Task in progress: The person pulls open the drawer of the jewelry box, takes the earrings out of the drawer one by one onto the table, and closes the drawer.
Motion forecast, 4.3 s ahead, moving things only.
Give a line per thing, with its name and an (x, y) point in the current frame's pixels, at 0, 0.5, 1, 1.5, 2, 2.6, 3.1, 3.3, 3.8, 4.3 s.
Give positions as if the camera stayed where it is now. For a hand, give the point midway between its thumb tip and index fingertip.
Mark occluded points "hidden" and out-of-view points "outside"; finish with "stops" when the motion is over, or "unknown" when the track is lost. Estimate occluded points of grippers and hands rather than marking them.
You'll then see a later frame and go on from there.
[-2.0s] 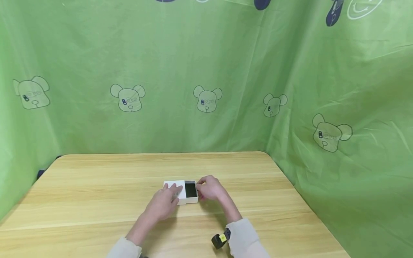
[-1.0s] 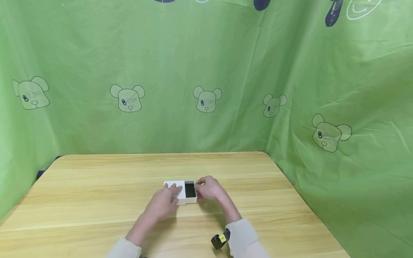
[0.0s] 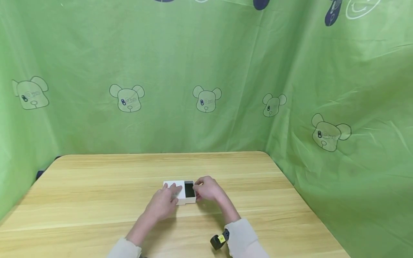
right hand: (204, 187) (204, 187) (203, 187) (202, 187) (201, 188) (200, 188) (200, 188) (199, 189) (197, 189) (193, 192)

